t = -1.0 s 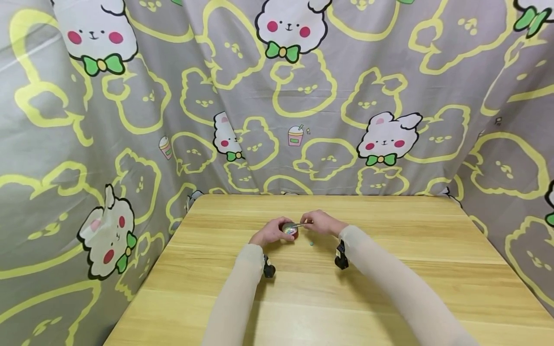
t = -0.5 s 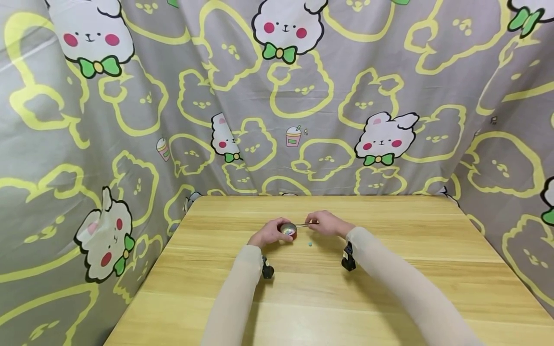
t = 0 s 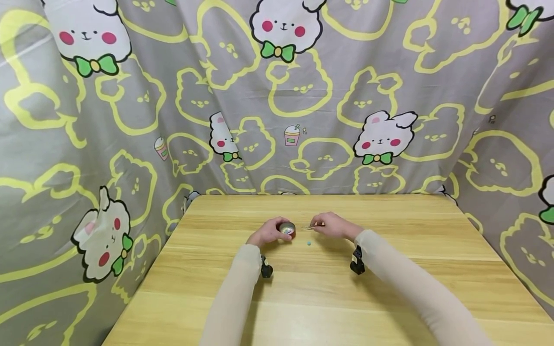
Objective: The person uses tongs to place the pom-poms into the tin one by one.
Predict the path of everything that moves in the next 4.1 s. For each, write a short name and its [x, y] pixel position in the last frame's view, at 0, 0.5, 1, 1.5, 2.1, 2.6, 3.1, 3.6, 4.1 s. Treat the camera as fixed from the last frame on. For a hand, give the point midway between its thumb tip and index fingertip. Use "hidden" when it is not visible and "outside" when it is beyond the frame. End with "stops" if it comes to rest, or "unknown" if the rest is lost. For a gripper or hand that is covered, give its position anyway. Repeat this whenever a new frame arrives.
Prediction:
small metal tongs: [313, 227] [318, 234] [320, 240] [321, 240] [323, 239] [324, 240] [325, 240] [326, 238] [323, 233]
right hand: [313, 230] [319, 238] [319, 243] [321, 243] [323, 243] [325, 244] [326, 244] [327, 242] [325, 236]

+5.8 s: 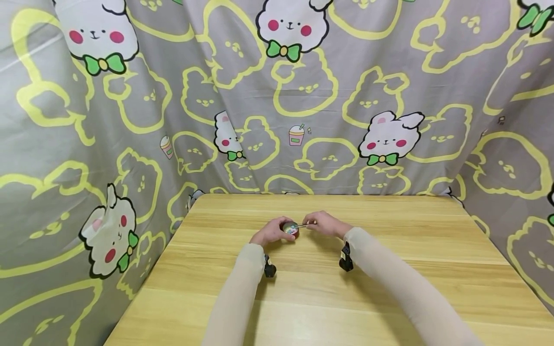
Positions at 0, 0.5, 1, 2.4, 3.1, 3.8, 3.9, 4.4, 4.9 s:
small metal tongs: [304, 225] [303, 225] [305, 225] [334, 221] [358, 223] [364, 225] stops
right hand: [305, 228] [305, 228] [306, 227] [336, 225] [359, 227] [366, 228] stops

